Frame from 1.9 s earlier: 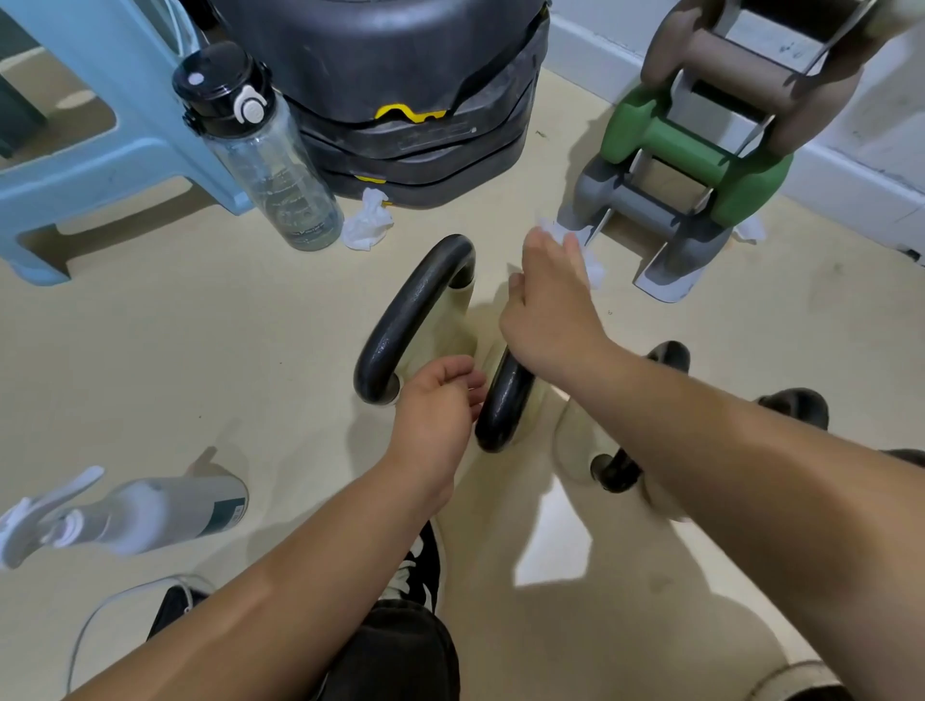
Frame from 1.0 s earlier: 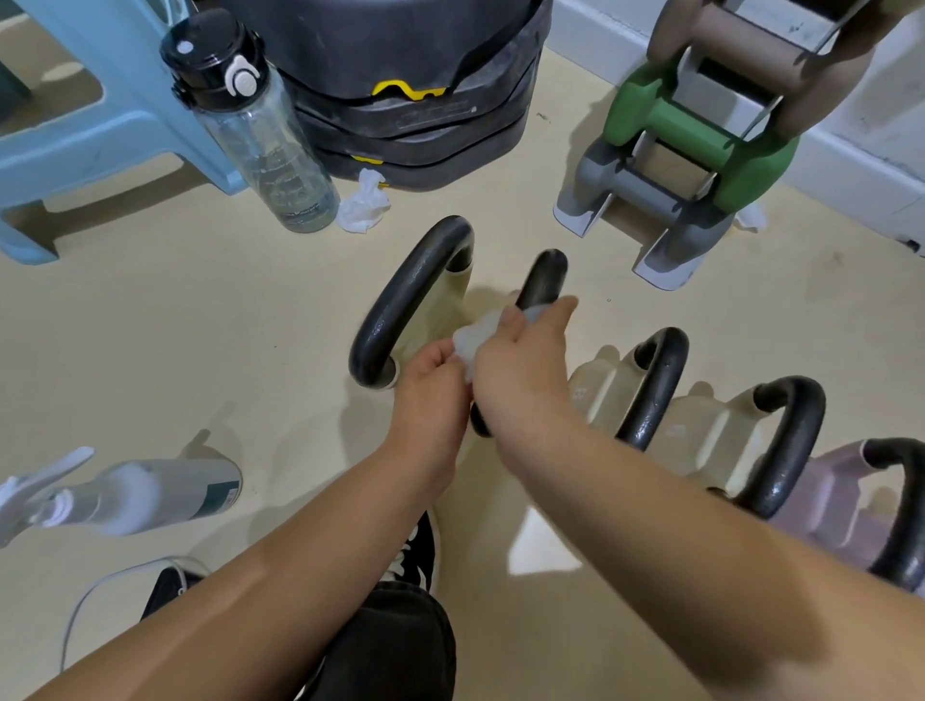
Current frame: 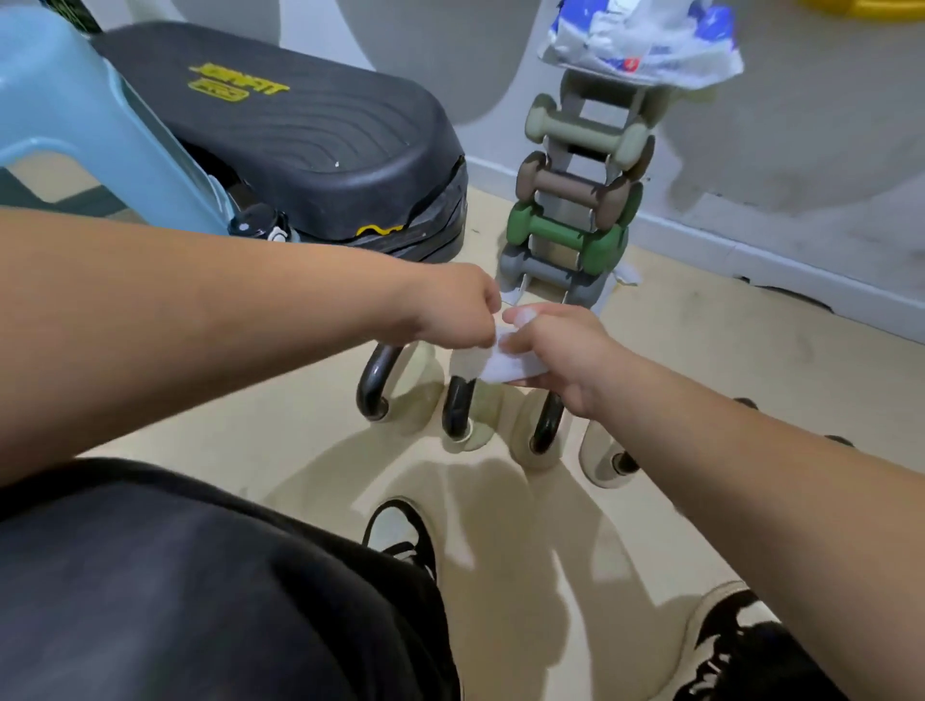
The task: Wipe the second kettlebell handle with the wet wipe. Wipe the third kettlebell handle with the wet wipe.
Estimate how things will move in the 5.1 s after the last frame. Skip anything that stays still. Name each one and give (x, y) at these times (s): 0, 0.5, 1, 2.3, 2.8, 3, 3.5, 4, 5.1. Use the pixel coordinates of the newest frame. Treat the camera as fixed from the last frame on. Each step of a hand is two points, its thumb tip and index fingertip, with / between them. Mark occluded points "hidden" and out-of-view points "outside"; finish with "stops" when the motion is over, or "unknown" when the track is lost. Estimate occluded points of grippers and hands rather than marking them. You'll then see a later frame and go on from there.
white wet wipe: (500, 358) (532, 416) (531, 383) (581, 381) (573, 416) (578, 391) (572, 392) (575, 399) (562, 427)
left hand: (496, 337)/(504, 321) (551, 386)/(532, 388) (533, 319)/(517, 329) (576, 353)/(574, 359) (574, 398)/(553, 357) (570, 352)/(567, 360) (573, 387)/(557, 363) (568, 347)/(570, 370) (572, 436)/(550, 392)
right hand: (512, 348)/(500, 321) (557, 376)/(546, 363) (614, 365)/(600, 371) unknown

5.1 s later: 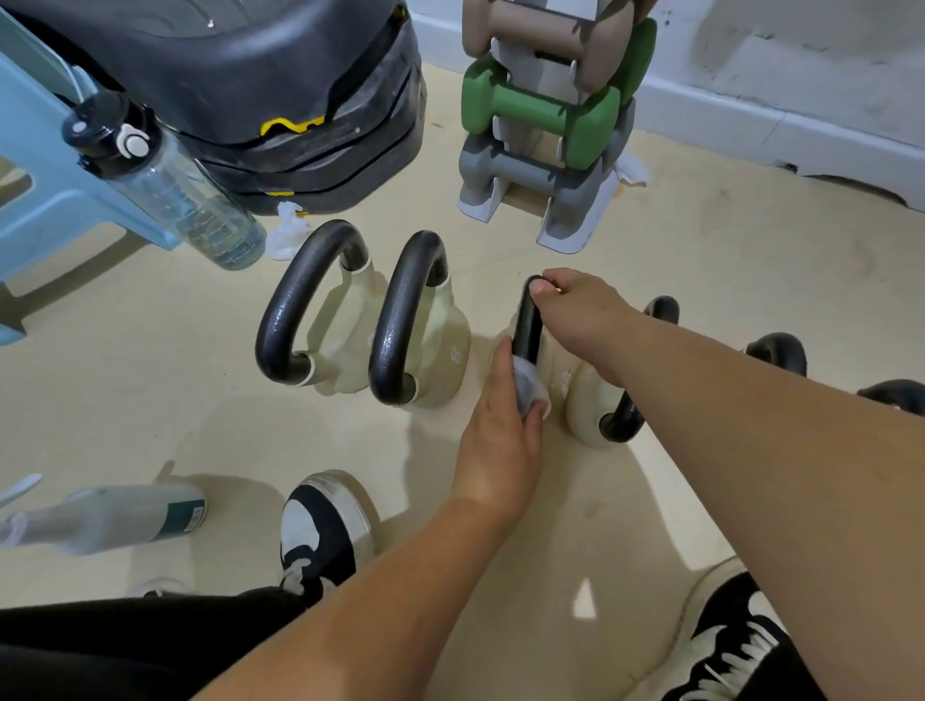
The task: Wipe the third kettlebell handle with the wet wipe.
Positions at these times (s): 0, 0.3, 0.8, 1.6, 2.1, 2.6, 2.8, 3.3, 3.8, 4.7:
white wet wipe: (529, 387) (543, 370) (529, 394) (534, 402) (518, 381) (517, 309) (517, 284) (495, 309) (591, 283) (481, 313)
left hand: (542, 400)/(513, 342) (544, 339)/(541, 329) (548, 405)/(515, 349) (536, 319)/(525, 335) (504, 307)/(504, 340) (519, 300)/(517, 305) (513, 323)/(530, 289) (475, 251)/(504, 256) (474, 301)/(465, 277) (465, 381)/(483, 389)
right hand: (540, 280)/(533, 280) (537, 280)/(527, 291) (538, 277)/(530, 257) (549, 277)/(535, 280) (524, 284)/(510, 284) (568, 277)/(542, 301) (561, 270)/(551, 292) (526, 230)/(510, 275) (610, 248)/(608, 262) (470, 353)/(500, 284)

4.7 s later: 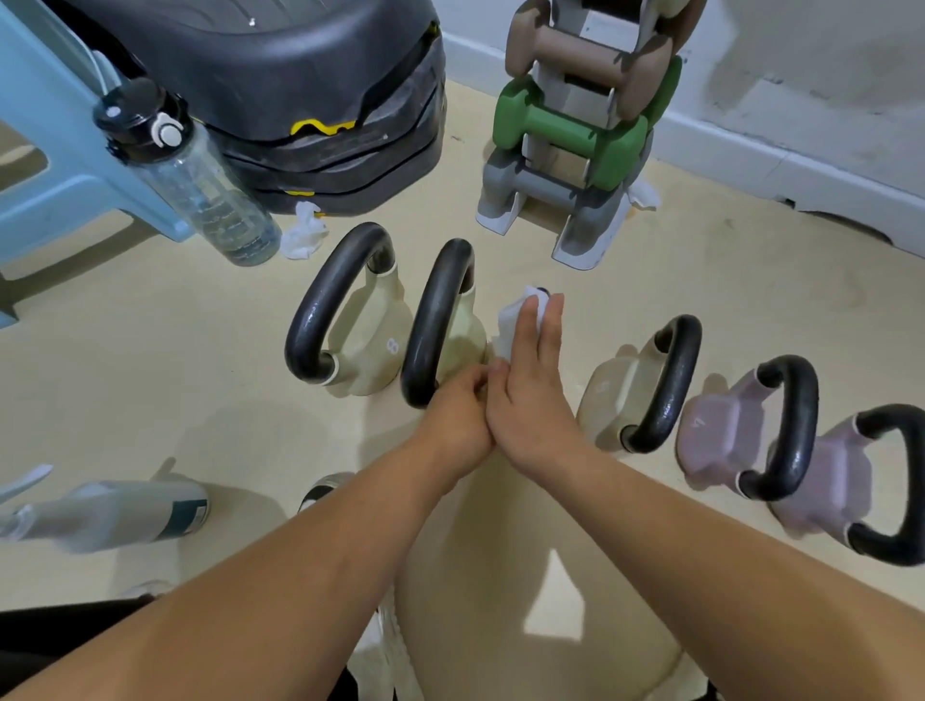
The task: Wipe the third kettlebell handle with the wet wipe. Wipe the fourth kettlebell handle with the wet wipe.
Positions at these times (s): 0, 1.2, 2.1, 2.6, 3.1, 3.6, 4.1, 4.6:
white wet wipe: (516, 321) (530, 283) (493, 313) (507, 391) (501, 327) (495, 461) (639, 429) (672, 407)
left hand: (494, 387)/(509, 396) (466, 439)/(499, 393) (468, 438)/(502, 378) (507, 424)/(518, 406) (460, 439)/(499, 383) (470, 444)/(500, 422) (530, 372)/(574, 485) (635, 352)/(647, 346)
right hand: (503, 360)/(536, 294) (514, 313)/(528, 274) (525, 307)/(498, 308) (500, 406)/(536, 362) (536, 298)/(513, 312) (502, 480)/(487, 479) (667, 377)/(624, 385) (766, 391)/(727, 402)

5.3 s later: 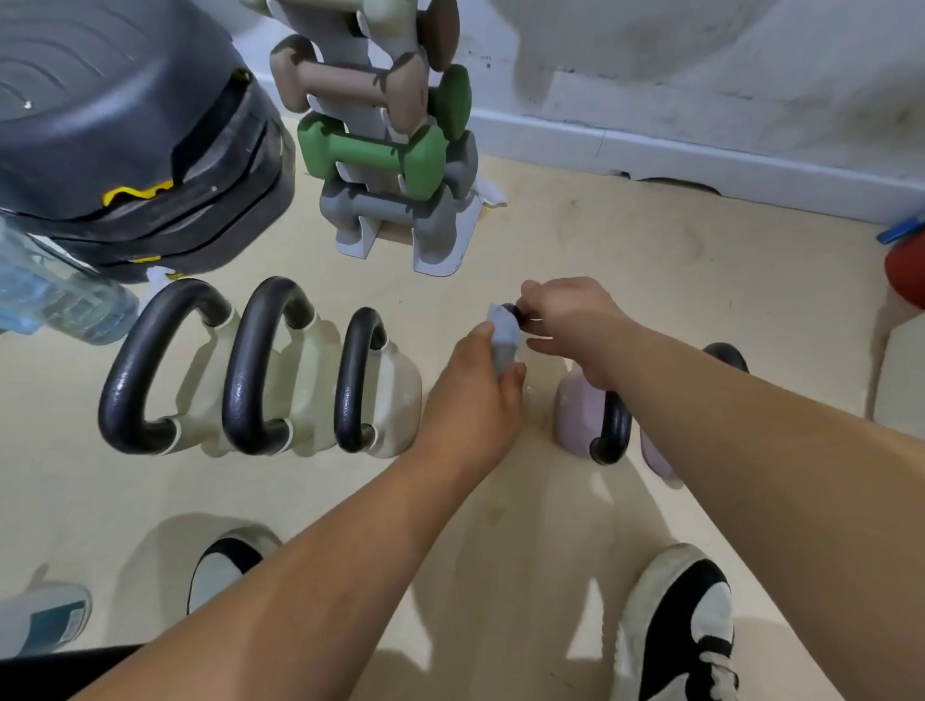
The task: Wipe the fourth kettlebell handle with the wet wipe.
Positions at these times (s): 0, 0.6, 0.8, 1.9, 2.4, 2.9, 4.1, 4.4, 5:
white wet wipe: (503, 337) (510, 322) (508, 409) hidden (506, 401) (514, 316) (561, 346) (487, 335) (468, 341)
left hand: (510, 355)/(497, 320) (515, 324)/(512, 322) (505, 410)/(483, 359) unknown
right hand: (525, 295)/(518, 318) (515, 288)/(505, 297) (508, 307)/(505, 309) unknown

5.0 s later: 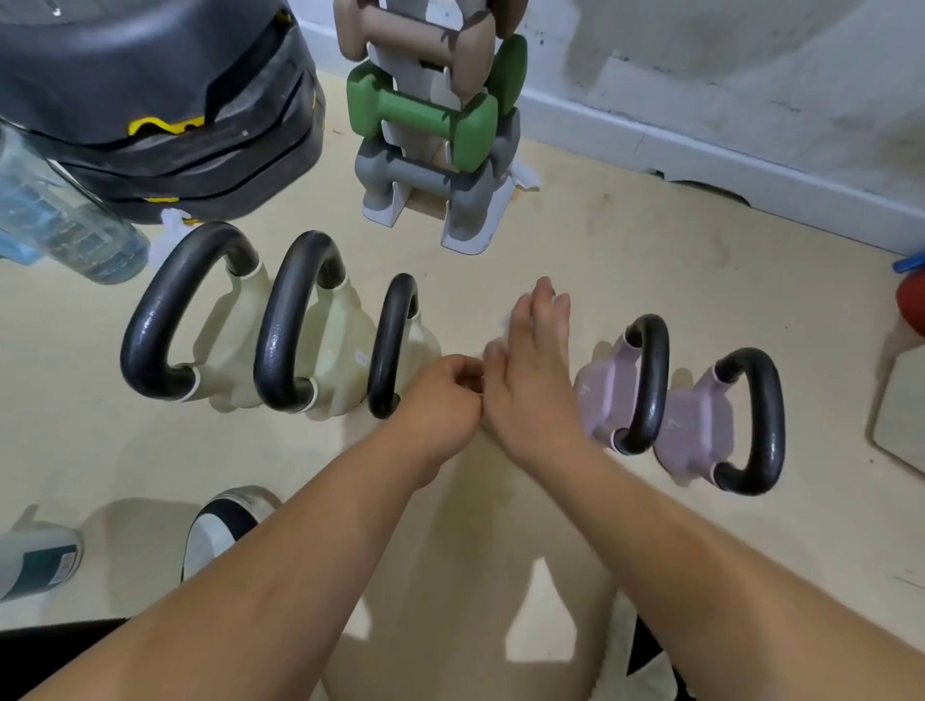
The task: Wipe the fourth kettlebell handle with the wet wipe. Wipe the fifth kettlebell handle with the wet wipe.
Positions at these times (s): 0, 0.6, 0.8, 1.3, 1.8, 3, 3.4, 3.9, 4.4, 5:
white wet wipe: (509, 321) (520, 297) (532, 295) (539, 289) (538, 377) (551, 395) (609, 414) (678, 368) (655, 383) (635, 397)
left hand: (476, 399)/(492, 383) (466, 413)/(481, 387) (472, 416)/(484, 395) (461, 411)/(476, 389) (451, 415)/(464, 390) (508, 363)/(521, 400) (559, 394)/(575, 385) (695, 384)/(686, 412) (658, 332)/(662, 346) (649, 456)/(632, 362)
right hand: (501, 347)/(522, 306) (535, 288)/(520, 304) (522, 328)/(552, 278) (525, 318)/(536, 295) (480, 433)/(500, 379) (568, 366)/(554, 356) (663, 321)/(631, 374) (699, 315)/(671, 334) (735, 293)/(692, 316) (705, 307)/(665, 324)

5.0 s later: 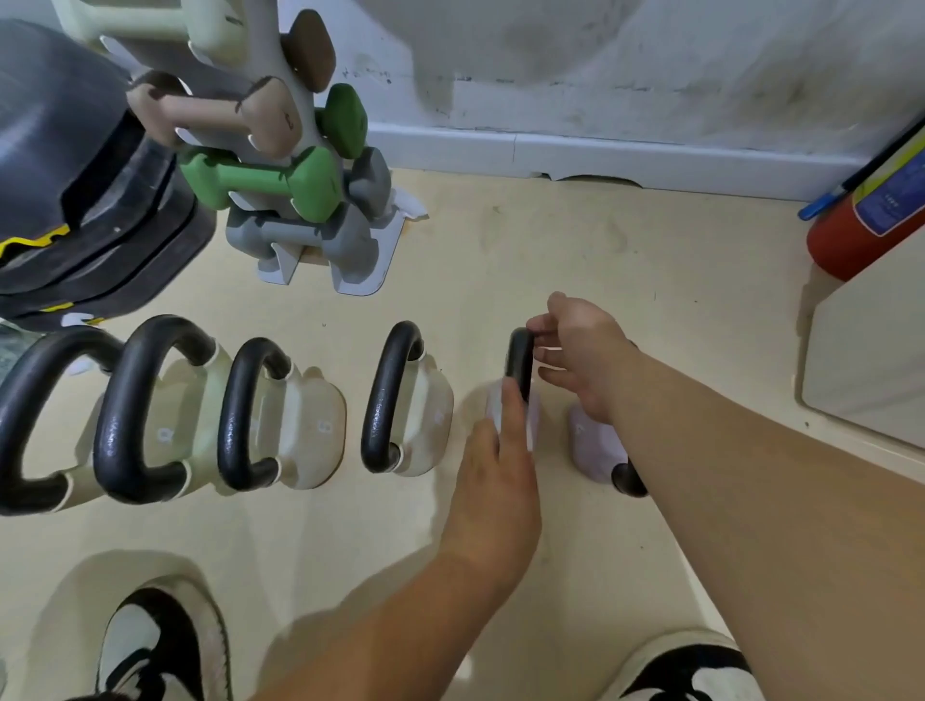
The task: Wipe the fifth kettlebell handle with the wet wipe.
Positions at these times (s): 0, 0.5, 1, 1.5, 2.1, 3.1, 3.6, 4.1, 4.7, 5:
white wet wipe: (509, 412) (497, 449) (483, 493) (492, 399) (535, 322) (523, 417) (507, 435) (490, 454) (493, 378) (488, 412)
left hand: (539, 469)/(494, 378) (538, 362)/(530, 353) (462, 486)/(473, 422) (462, 315)/(495, 298) (462, 377)/(487, 393) (442, 420)/(466, 420) (436, 426)/(455, 434) (439, 434)/(460, 442) (443, 429)/(470, 448) (434, 439)/(457, 457)
right hand: (550, 308)/(525, 331) (583, 265)/(549, 307) (560, 299)/(532, 335) (466, 324)/(446, 355) (524, 364)/(528, 355) (465, 465)/(478, 416) unknown

